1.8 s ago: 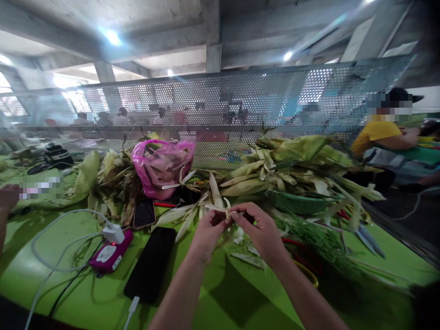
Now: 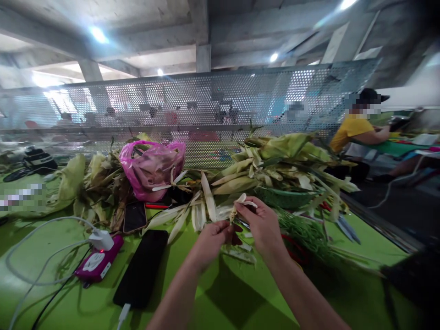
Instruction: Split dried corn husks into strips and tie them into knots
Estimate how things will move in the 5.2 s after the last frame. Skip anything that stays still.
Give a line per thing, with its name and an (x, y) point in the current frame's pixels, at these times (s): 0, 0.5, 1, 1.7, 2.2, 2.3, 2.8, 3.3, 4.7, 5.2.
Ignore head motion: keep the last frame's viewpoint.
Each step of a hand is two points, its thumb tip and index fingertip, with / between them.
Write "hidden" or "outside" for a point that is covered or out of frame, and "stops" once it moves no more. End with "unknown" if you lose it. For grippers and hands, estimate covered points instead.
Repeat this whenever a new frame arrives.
knotted bunch of corn husk strips: (235, 213) (228, 217) (226, 213) (226, 214) (209, 212) (208, 212) (210, 215) (209, 212) (214, 212) (221, 215)
left hand: (237, 226)/(244, 232) (223, 213)/(226, 214) (229, 217)/(226, 218) (230, 220)/(228, 216) (204, 206)/(202, 205) (203, 205)/(201, 206) (207, 207)/(204, 209) (209, 208)/(206, 211) (213, 207)/(217, 210) (221, 218)/(225, 223)
right hand: (236, 202)/(238, 204) (229, 209)/(231, 209) (228, 209)/(231, 209) (225, 216)/(228, 215) (224, 209)/(222, 210) (215, 216)/(215, 216) (211, 224)/(214, 227) (211, 219)/(210, 218) (210, 221)/(210, 217) (224, 211)/(225, 211)

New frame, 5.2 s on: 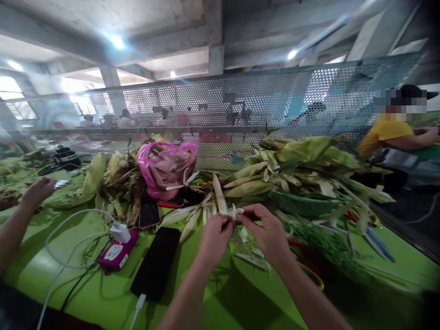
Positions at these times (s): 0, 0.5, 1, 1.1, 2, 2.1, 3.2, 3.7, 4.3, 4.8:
knotted bunch of corn husk strips: (234, 218) (249, 225) (272, 248) (263, 238) (256, 229) (262, 237) (252, 234) (244, 228) (239, 234) (238, 251)
long pale corn husk: (190, 225) (190, 225) (190, 225) (190, 225) (190, 225) (190, 225) (190, 225) (189, 220) (229, 182) (247, 192)
left hand: (234, 221)/(238, 226) (255, 236)/(263, 244) (270, 259)/(266, 265) (261, 248)/(257, 256) (256, 241)/(253, 250) (259, 248)/(256, 257) (251, 241)/(249, 250) (248, 238)/(250, 248) (238, 240)/(238, 245) (231, 201)/(235, 197)
right hand: (238, 214)/(239, 214) (246, 214)/(252, 217) (230, 212)/(232, 211) (226, 209)/(226, 209) (215, 199)/(216, 201) (225, 201)/(224, 202) (222, 209)/(223, 211) (198, 225)/(186, 222) (235, 178)/(236, 175) (252, 190)/(252, 186)

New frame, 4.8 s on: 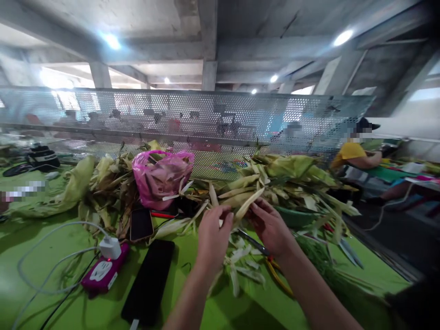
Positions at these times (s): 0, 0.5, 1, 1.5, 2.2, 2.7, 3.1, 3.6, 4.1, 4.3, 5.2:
long pale corn husk: (246, 206) (242, 216) (235, 232) (235, 232) (234, 232) (287, 213) (281, 208) (222, 215) (217, 211) (220, 202) (216, 203)
thin corn husk strip: hidden hidden hidden hidden hidden (191, 206) (199, 217) (196, 223) stops
left hand: (231, 214)/(234, 211) (236, 217)/(238, 222) (236, 221)/(235, 225) (234, 222)/(236, 224) (232, 225)/(236, 229) (190, 208)/(192, 211) (193, 215)/(187, 203) (237, 220)/(241, 222) (226, 216)/(229, 215) (234, 218)/(227, 216) (230, 217)/(228, 220)
right hand: (251, 205)/(251, 200) (247, 212)/(245, 210) (241, 219)/(239, 217) (239, 222)/(235, 221) (237, 224)/(233, 221) (296, 211)/(294, 209) (301, 206)/(301, 206) (249, 218)/(244, 216) (234, 227)/(234, 230) (233, 226)/(235, 228) (231, 233)/(228, 228)

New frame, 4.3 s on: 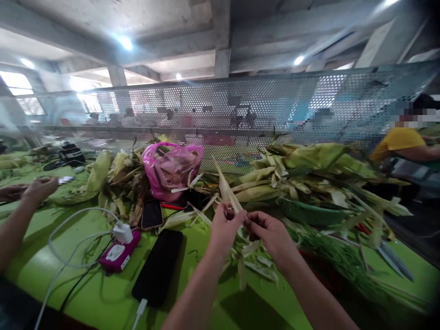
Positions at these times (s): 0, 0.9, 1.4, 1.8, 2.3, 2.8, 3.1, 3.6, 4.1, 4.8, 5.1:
long pale corn husk: (229, 194) (224, 195) (267, 220) (241, 232) (248, 236) (247, 240) (245, 218) (233, 204) (240, 200) (236, 207) (238, 208)
left hand: (242, 211)/(236, 209) (238, 210)/(237, 213) (249, 217)/(245, 217) (243, 219)/(238, 218) (248, 221)/(244, 219) (253, 224)/(245, 223) (259, 230)/(249, 229) (249, 220)/(243, 221) (256, 222)/(250, 218) (251, 224)/(250, 223) (255, 223)/(251, 225)
right hand: (242, 219)/(244, 222) (238, 226)/(236, 221) (243, 222)/(247, 219) (242, 227)/(240, 222) (247, 225)/(250, 224) (247, 228)/(253, 228) (250, 217)/(244, 208) (246, 224)/(246, 224) (250, 220)/(252, 220) stops

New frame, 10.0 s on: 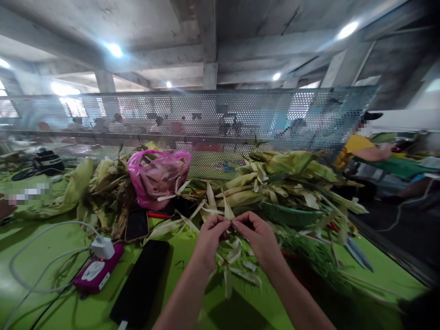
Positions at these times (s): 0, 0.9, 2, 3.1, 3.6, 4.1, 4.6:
long pale corn husk: (228, 213) (234, 218) (225, 209) (223, 220) (225, 220) (237, 230) (228, 216)
scissors with yellow and red handles: (291, 264) (291, 264) hidden (254, 257) (264, 248) (252, 228) (255, 254)
left hand: (233, 222)/(229, 226) (233, 220)/(228, 225) (221, 215)/(218, 218) (230, 219)/(226, 224) (235, 222)/(229, 226) (240, 231)/(240, 233) (228, 216)/(226, 219)

